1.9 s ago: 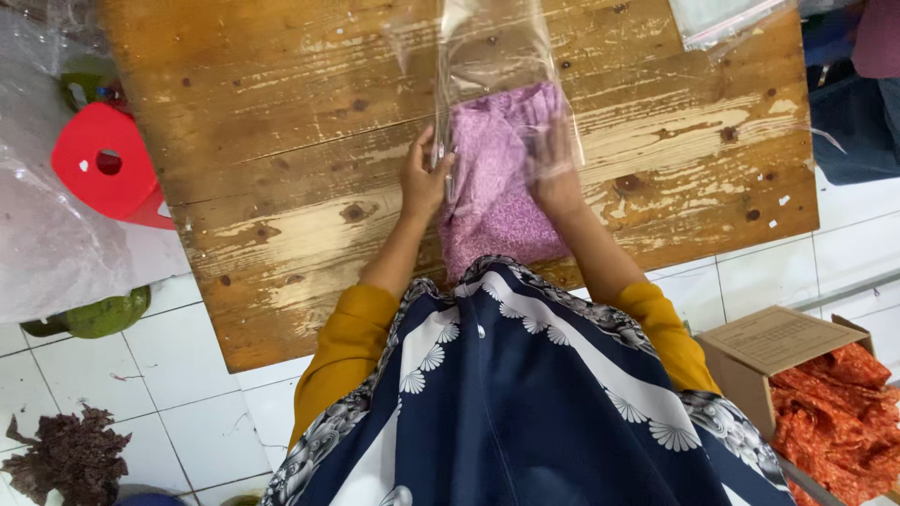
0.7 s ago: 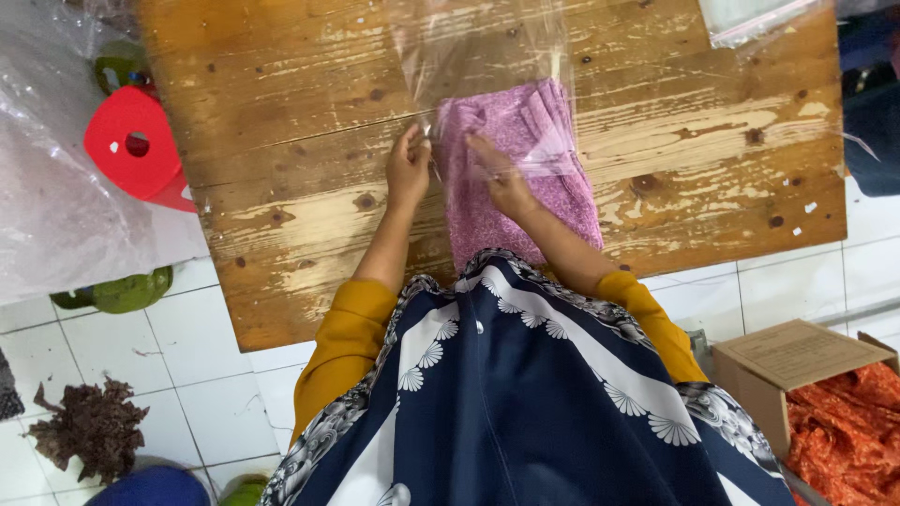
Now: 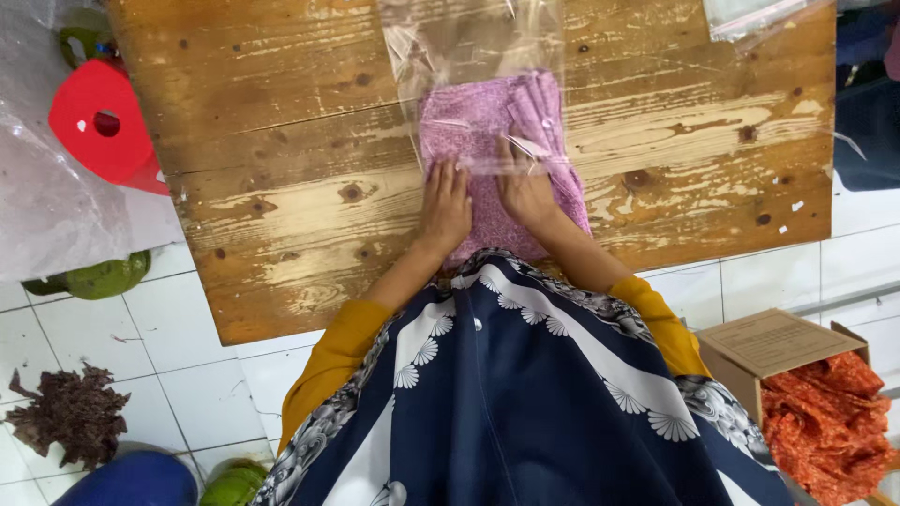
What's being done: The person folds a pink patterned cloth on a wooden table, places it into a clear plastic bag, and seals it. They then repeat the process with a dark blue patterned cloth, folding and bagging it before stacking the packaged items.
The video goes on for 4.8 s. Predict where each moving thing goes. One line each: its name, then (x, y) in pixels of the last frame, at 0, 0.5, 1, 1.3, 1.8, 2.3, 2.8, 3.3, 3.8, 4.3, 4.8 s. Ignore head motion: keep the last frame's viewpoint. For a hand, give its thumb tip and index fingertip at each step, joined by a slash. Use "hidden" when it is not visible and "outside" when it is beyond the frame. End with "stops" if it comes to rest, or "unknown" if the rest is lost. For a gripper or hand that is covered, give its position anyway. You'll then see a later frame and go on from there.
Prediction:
pink patterned cloth: (501, 169) (514, 156) (507, 146) (506, 144) (513, 139) (505, 145) (507, 144) (518, 140) (501, 144) (511, 136) (506, 138)
clear plastic bag: (481, 77) (497, 72) (497, 50) (495, 33) (499, 25) (497, 33) (495, 32) (503, 25) (485, 26) (497, 19) (490, 19)
left hand: (473, 197)/(469, 168) (523, 178)/(525, 149) (533, 112)/(533, 102) (518, 93)/(516, 76) (535, 77)/(534, 81) (528, 108)/(510, 92) (531, 112)/(526, 110) (539, 79)/(539, 76) (539, 91)/(535, 83) (576, 85)/(576, 47) (572, 87)/(559, 53)
right hand: (504, 160)/(504, 130) (534, 166)/(534, 134) (588, 109)/(587, 84) (587, 108)/(583, 87) (586, 105)/(584, 81) (591, 92)/(585, 77) (590, 96)/(585, 78) (587, 96)/(583, 80) (591, 93)/(582, 79) (595, 105)/(593, 81) (600, 98)/(595, 87)

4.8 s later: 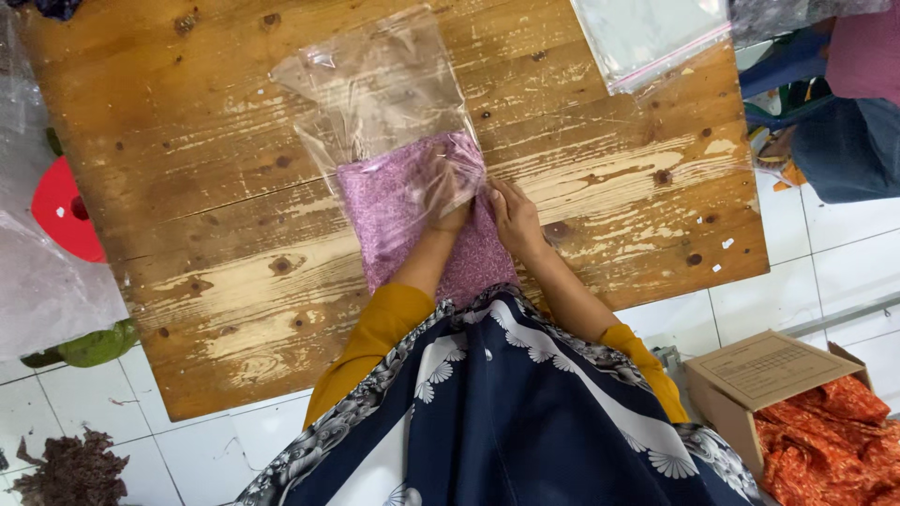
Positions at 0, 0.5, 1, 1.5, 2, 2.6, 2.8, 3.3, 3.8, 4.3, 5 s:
pink patterned cloth: (426, 221) (429, 214) (431, 216) (448, 257) (454, 276) (436, 234) (430, 241) (448, 280) (437, 246) (418, 258) (408, 347)
clear plastic bag: (392, 122) (396, 115) (400, 129) (422, 184) (439, 244) (432, 224) (425, 235) (437, 265) (431, 244) (410, 254) (400, 357)
left hand: (481, 173)/(466, 142) (484, 179)/(470, 146) (363, 232)/(350, 223) (388, 266)/(386, 263) (399, 336)/(388, 319) (365, 290)/(365, 284) (371, 298)/(373, 294) (396, 342)/(393, 346) (369, 316)/(365, 313) (365, 314)/(368, 309) (287, 373)/(319, 358)
right hand: (496, 191)/(493, 178) (498, 192)/(496, 180) (512, 181)/(512, 162) (507, 235)/(509, 245) (526, 293)/(528, 270) (525, 259)/(521, 252) (496, 270)/(496, 259) (516, 330)/(517, 313) (520, 284)/(515, 283) (480, 292)/(481, 287) (495, 331)/(477, 306)

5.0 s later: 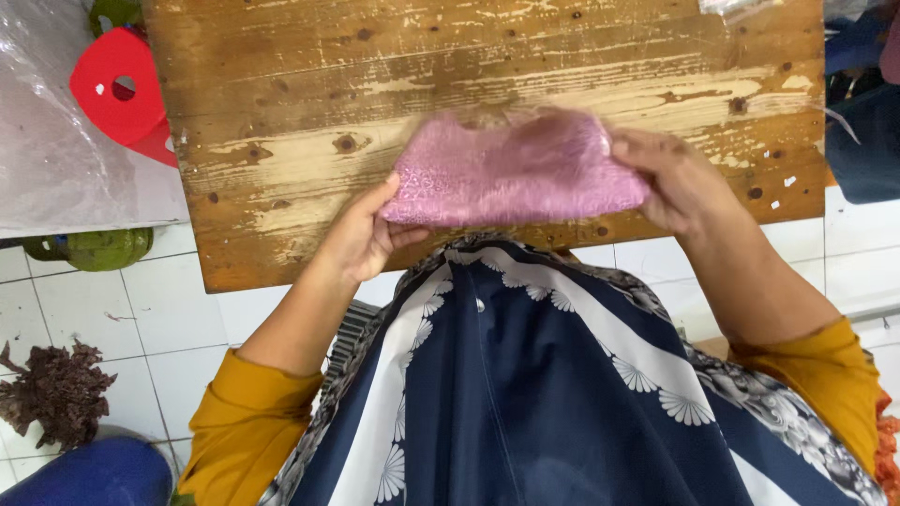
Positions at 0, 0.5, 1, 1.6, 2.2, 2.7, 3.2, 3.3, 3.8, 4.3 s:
pink patterned cloth: (513, 171) (479, 126) (473, 119) (450, 98) (437, 103) (451, 109) (456, 100) stops
clear plastic bag: (513, 167) (479, 129) (472, 121) (448, 99) (430, 95) (445, 101) (454, 96) stops
left hand: (395, 176)/(418, 179) (420, 211)/(413, 207) (485, 219)/(487, 202) (469, 197)/(472, 183) (351, 119)/(350, 100) (355, 81)/(334, 64) (369, 82)/(348, 69) (371, 85)/(350, 75) (372, 90)/(352, 80) (370, 89)/(352, 83)
right hand: (614, 146)/(593, 130) (579, 151)/(577, 117) (556, 208)/(552, 197) (436, 189)/(428, 153) (351, 118)/(344, 90) (403, 118)/(414, 82) (435, 71)/(439, 34) (438, 66)/(443, 28) (456, 73)/(454, 36) (437, 70)/(451, 23)

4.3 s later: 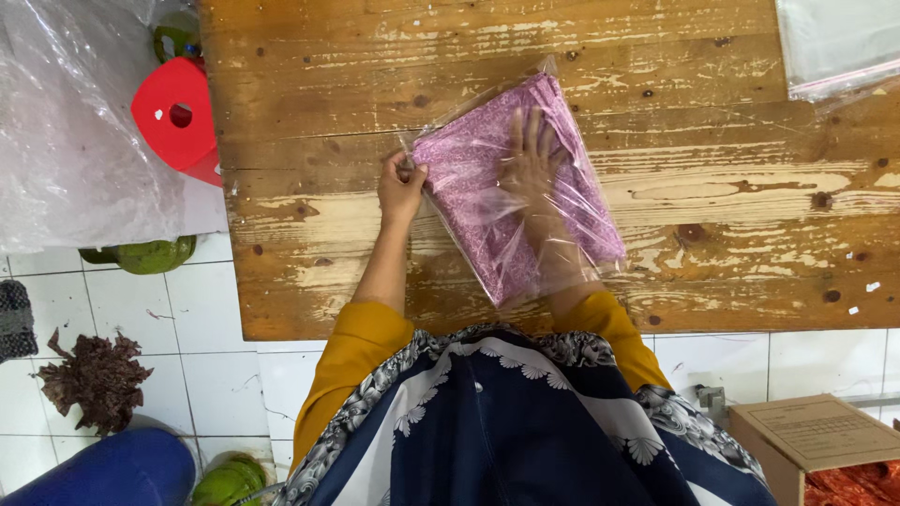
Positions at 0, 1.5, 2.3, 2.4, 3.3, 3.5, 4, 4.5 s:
pink patterned cloth: (519, 190) (479, 219) (492, 198) stops
clear plastic bag: (516, 187) (478, 218) (491, 195) stops
left hand: (425, 166)/(405, 155) (498, 324)/(480, 291) (512, 254)/(504, 220) (518, 246)/(498, 215) (520, 203)/(504, 183) (504, 185)/(497, 167) (515, 157)/(504, 139) (539, 142)/(514, 124)
right hand: (498, 154)/(520, 110) (540, 198)/(563, 161) (542, 129)/(541, 100) (547, 126)/(545, 96) (543, 114)/(535, 105) (540, 118)/(533, 109) (538, 122)/(531, 108) (543, 109)/(536, 106)

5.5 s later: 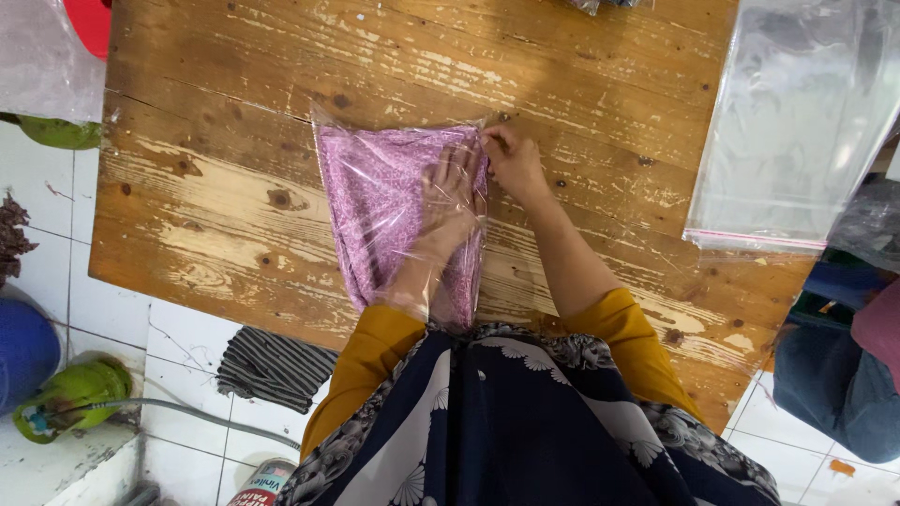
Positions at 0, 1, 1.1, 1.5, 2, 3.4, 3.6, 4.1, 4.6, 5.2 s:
pink patterned cloth: (404, 219) (403, 224) (405, 224) (409, 223) (411, 207) (407, 200) (405, 199) (408, 196) (413, 186) (382, 221)
clear plastic bag: (404, 216) (403, 223) (405, 223) (408, 222) (410, 205) (406, 197) (405, 196) (407, 193) (413, 186) (380, 221)
left hand: (485, 205)/(473, 148) (471, 200)/(461, 162) (480, 203)/(472, 165) (474, 221)/(449, 179) (478, 210)/(474, 181) (471, 173)/(457, 140) (471, 171)/(462, 139) (485, 170)/(468, 125) (475, 252)/(464, 209) (386, 339)/(383, 322)
right hand: (484, 141)/(482, 136) (477, 145)/(477, 125) (476, 146)/(477, 128) (474, 150)/(478, 128) (491, 153)/(493, 130) (481, 124)/(485, 116) (480, 125)/(483, 116) (478, 133)/(483, 115) (491, 142)/(496, 117) (449, 295)/(458, 265)

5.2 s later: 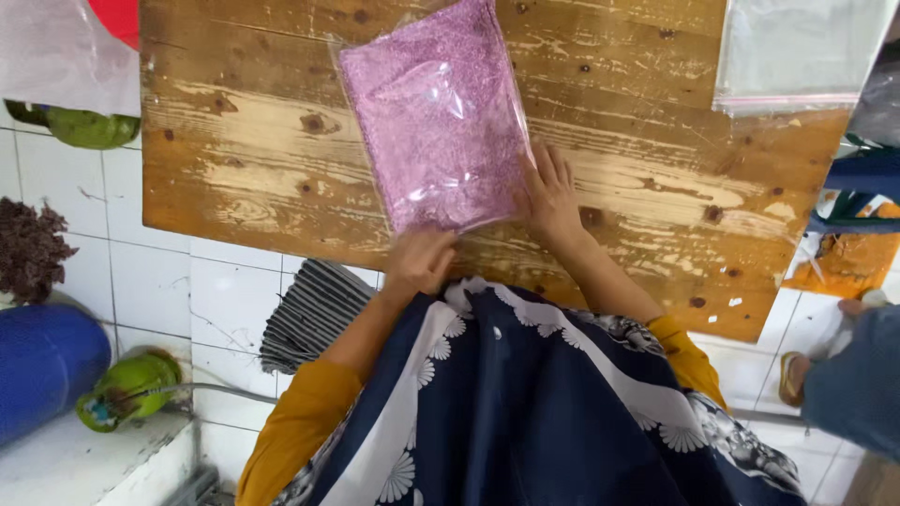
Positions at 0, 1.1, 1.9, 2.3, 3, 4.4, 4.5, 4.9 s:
pink patterned cloth: (436, 122) (428, 127) (425, 86) (433, 86) (434, 90) (428, 76) (431, 76) (427, 82)
clear plastic bag: (435, 122) (425, 127) (423, 86) (427, 82) (435, 89) (421, 72) (424, 71) (415, 74)
left hand: (453, 253)/(448, 235) (401, 222)/(401, 213) (341, 161)/(336, 134) (352, 72)/(344, 37) (363, 71)/(323, 37) (421, 179)/(420, 166) (421, 178)/(417, 167) (413, 195)/(409, 180)
right hand: (517, 187)/(523, 153) (419, 199)/(423, 163) (366, 115)/(385, 48) (392, 66)/(409, 26) (399, 130)/(400, 90) (385, 135)/(397, 89) (388, 111)/(398, 72) (373, 39)/(392, 4)

